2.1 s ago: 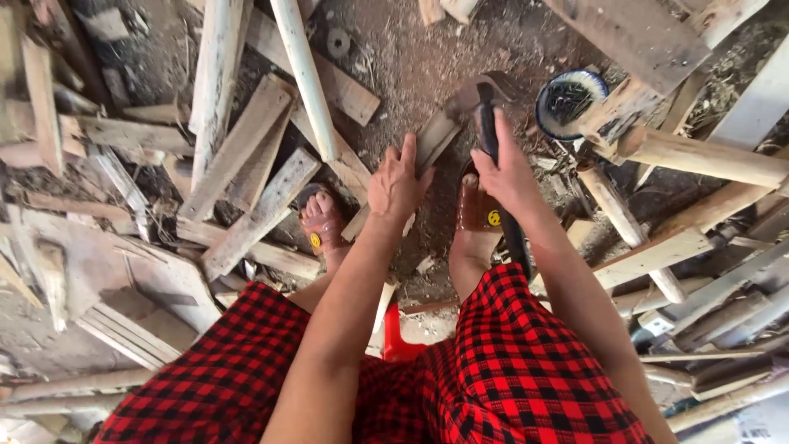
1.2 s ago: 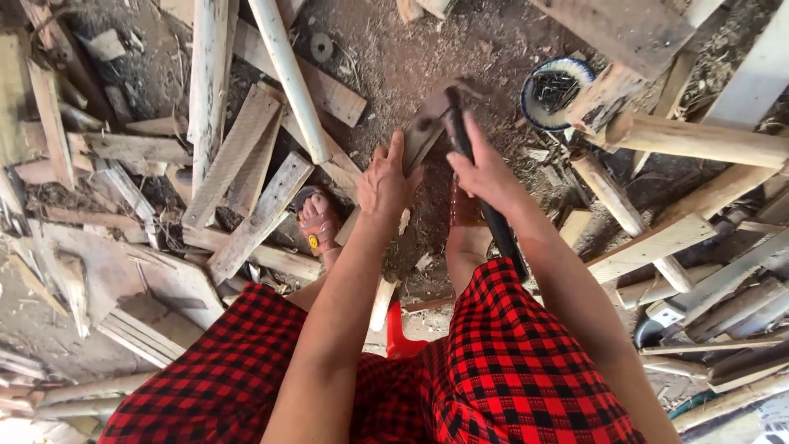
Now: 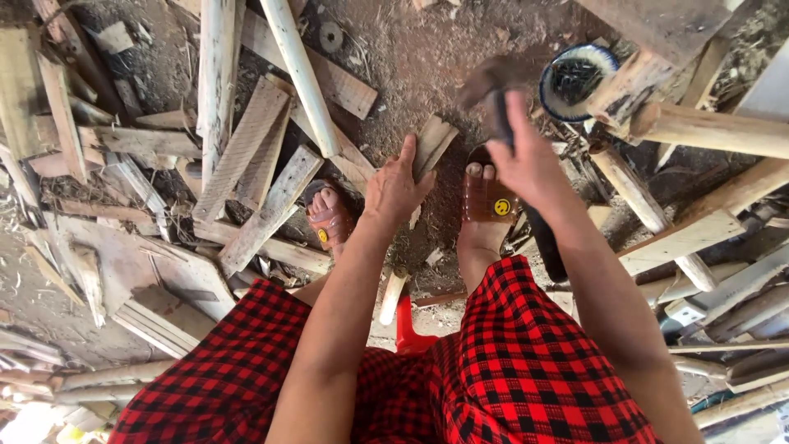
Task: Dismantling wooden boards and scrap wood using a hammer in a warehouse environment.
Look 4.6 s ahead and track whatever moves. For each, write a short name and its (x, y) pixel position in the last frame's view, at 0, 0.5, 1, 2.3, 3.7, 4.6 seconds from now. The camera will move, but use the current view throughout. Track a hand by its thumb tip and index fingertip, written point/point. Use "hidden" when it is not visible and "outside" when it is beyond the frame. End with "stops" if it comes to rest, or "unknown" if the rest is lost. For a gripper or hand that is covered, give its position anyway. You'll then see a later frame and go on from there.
claw hammer with black handle: (515, 160) (525, 170) (510, 161) (480, 186) (539, 167) (530, 171)
short weathered wooden slat: (404, 173) (401, 174) (400, 175) (395, 184) (409, 152) (460, 83)
left hand: (433, 171)/(410, 131) (430, 176)/(408, 132) (424, 180)/(409, 139) (421, 188)/(407, 143) (428, 161)/(446, 121) (452, 81)/(462, 40)
right hand: (496, 143)/(508, 88) (500, 148)/(520, 94) (487, 149)/(506, 96) (457, 175)/(469, 128) (513, 154)/(518, 109) (495, 150)/(497, 130)

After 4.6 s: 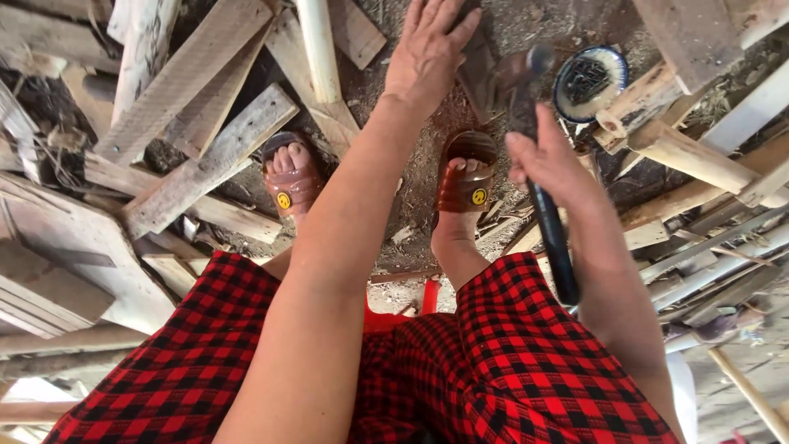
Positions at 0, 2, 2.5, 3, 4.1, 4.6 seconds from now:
claw hammer with black handle: (536, 166) (570, 140) (566, 166) (604, 192) outside (467, 225)
short weathered wooden slat: (466, 55) hidden (475, 61) (422, 71) (289, 171) (359, 111)
right hand: (507, 139)/(508, 118) (551, 204)/(560, 206) (577, 163)/(581, 153) (583, 231)/(581, 178) outside (485, 145)/(486, 161)

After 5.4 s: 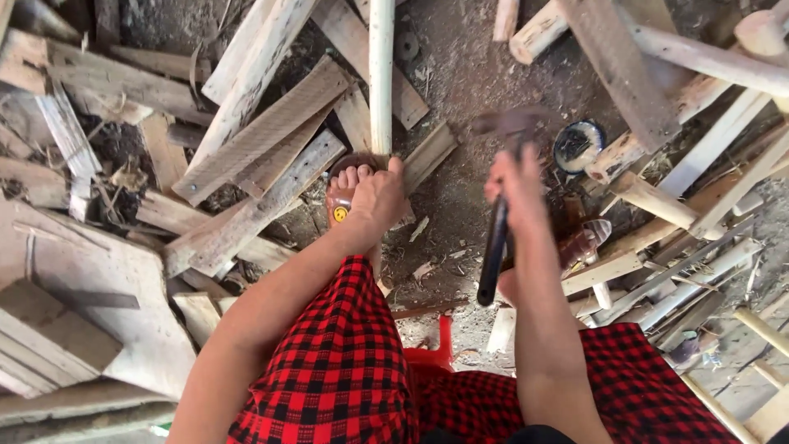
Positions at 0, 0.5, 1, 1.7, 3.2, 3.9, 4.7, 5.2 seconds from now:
claw hammer with black handle: (502, 197) (482, 193) (473, 178) (452, 189) (493, 154) (472, 173) (512, 218) (483, 234)
short weathered wooden slat: (404, 176) (378, 175) (376, 176) (375, 178) (377, 168) (376, 170) (391, 192) (401, 196)
left hand: (405, 205)/(394, 186) (385, 206)/(368, 185) (385, 210)/(367, 183) (383, 209)/(365, 179) (387, 200)/(365, 181) (385, 200)/(364, 183) (410, 197)/(403, 204) (426, 190)/(420, 183)
right hand: (495, 156)/(502, 140) (470, 146)/(473, 145) (455, 131)/(456, 125) (438, 146)/(441, 135) (473, 114)/(481, 100) (447, 129)/(447, 119) (510, 161)/(505, 150) (472, 175)/(475, 167)

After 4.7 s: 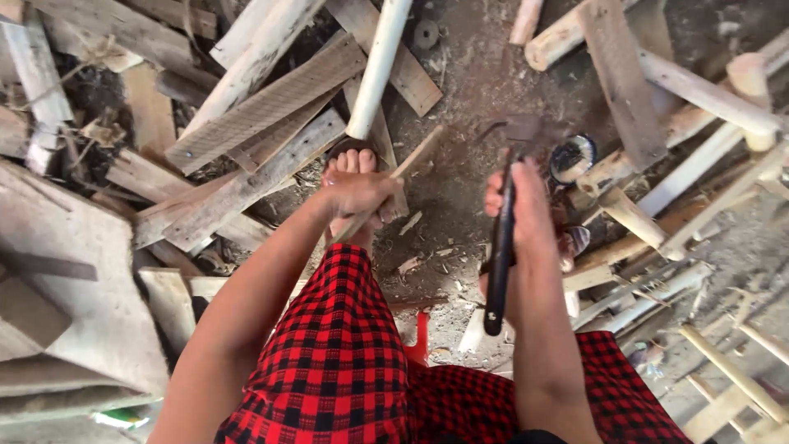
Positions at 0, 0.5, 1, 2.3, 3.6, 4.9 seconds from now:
claw hammer with black handle: (507, 222) (470, 237) (469, 238) (543, 197) (495, 265) (560, 309)
short weathered wooden slat: (390, 184) (395, 189) (398, 191) (393, 183) (393, 179) (285, 187)
left hand: (411, 191)/(399, 197) (421, 186)/(414, 179) (416, 188)/(415, 182) (409, 183)/(404, 180) (403, 182)/(394, 180) (440, 210)/(441, 206)
right hand: (512, 166)/(507, 156) (471, 176)/(473, 169) (472, 183)/(489, 174) (542, 188)/(558, 192) (488, 252)/(488, 250) (496, 307)/(507, 320)

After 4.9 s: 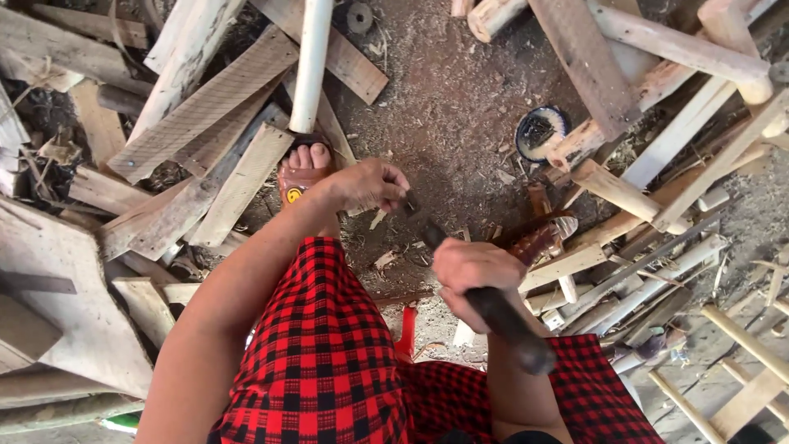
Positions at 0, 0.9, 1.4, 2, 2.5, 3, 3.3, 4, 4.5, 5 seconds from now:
claw hammer with black handle: (469, 281) (427, 243) (420, 219) (355, 205) (335, 107) (335, 107) (351, 157) (531, 287) (497, 252) (501, 259)
smooth white round pole: (313, 52) outside (216, 59) (69, 71) stops
rough pale log with attached board: (187, 59) (187, 59) (187, 59) (197, 28) (183, 59) (199, 59) (205, 100) stops
long brown plank with saw marks: (203, 105) (203, 105) (203, 105) (218, 89) (206, 69) (145, 61) (156, 91) stops
flat tan plank with nails: (327, 43) (327, 43) (327, 43) (327, 43) (327, 43) (327, 43) (327, 43) (329, 45) (351, 52) (351, 52)
left hand: (405, 196)/(407, 192) (322, 116)/(307, 63) (165, 142)/(161, 95) (166, 157)/(152, 131) (167, 178)/(148, 150) (176, 160)/(162, 142) (302, 77)/(296, 63) (376, 130)/(375, 127) (488, 125)/(487, 119) (467, 119)/(460, 109)
right hand: (437, 288)/(453, 302) (397, 245)/(409, 252) (404, 225)/(416, 232) (426, 154)/(412, 146) (519, 86)/(520, 80) (397, 129)/(412, 108) (372, 188)/(378, 157) (467, 273)/(477, 277) (448, 259)/(454, 258) (451, 264)/(462, 258)

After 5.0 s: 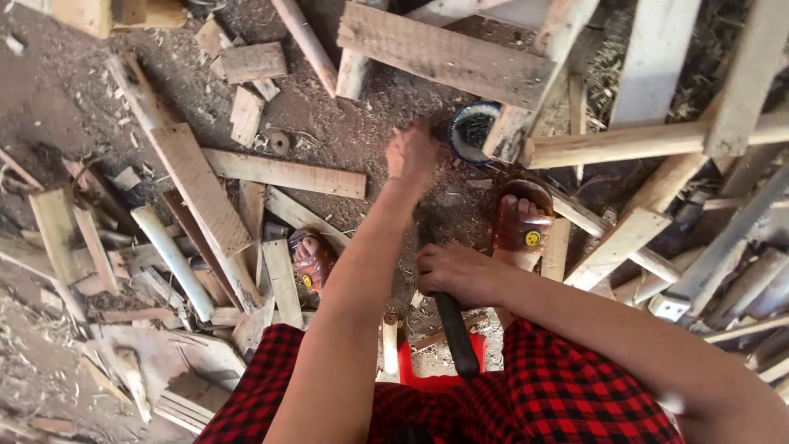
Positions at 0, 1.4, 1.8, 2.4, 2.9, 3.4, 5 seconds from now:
claw hammer with black handle: (444, 296) (311, 280) (307, 275) (284, 292) (270, 299) (256, 308) (179, 245)
left hand: (431, 145)/(425, 138) (320, 195)/(333, 172) (336, 201)/(339, 167) (333, 199)/(331, 164) (329, 196)/(334, 162) (329, 197)/(334, 165) (346, 198)/(336, 156)
right hand: (441, 299)/(442, 293) (400, 248)/(387, 197) (408, 252)/(404, 236) (364, 252)/(378, 238) (355, 261)/(368, 238) (379, 300)/(366, 286) (312, 198)/(320, 202)

